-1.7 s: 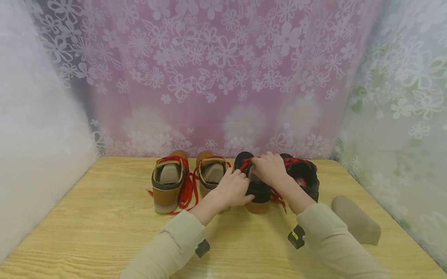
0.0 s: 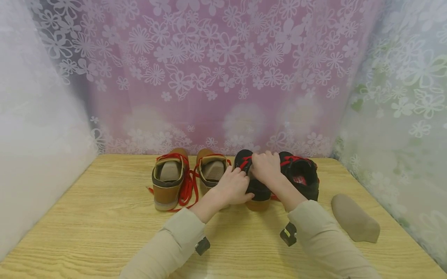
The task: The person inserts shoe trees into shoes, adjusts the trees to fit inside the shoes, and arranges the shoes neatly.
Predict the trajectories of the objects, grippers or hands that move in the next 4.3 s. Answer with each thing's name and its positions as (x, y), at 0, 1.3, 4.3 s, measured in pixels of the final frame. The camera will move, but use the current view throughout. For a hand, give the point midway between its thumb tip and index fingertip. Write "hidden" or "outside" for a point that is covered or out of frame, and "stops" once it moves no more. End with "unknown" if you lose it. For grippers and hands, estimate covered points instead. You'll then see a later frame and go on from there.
left hand: (253, 190) (267, 191) (302, 193)
right hand: (261, 166) (282, 172) unknown

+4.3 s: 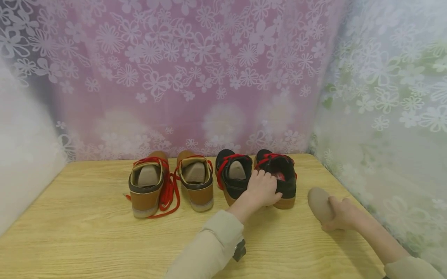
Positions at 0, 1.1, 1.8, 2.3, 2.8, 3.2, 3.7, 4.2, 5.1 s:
beige shoe tree: hidden (321, 192) (319, 180) (318, 169) (311, 159) (302, 156) (299, 159) (292, 163) (283, 162)

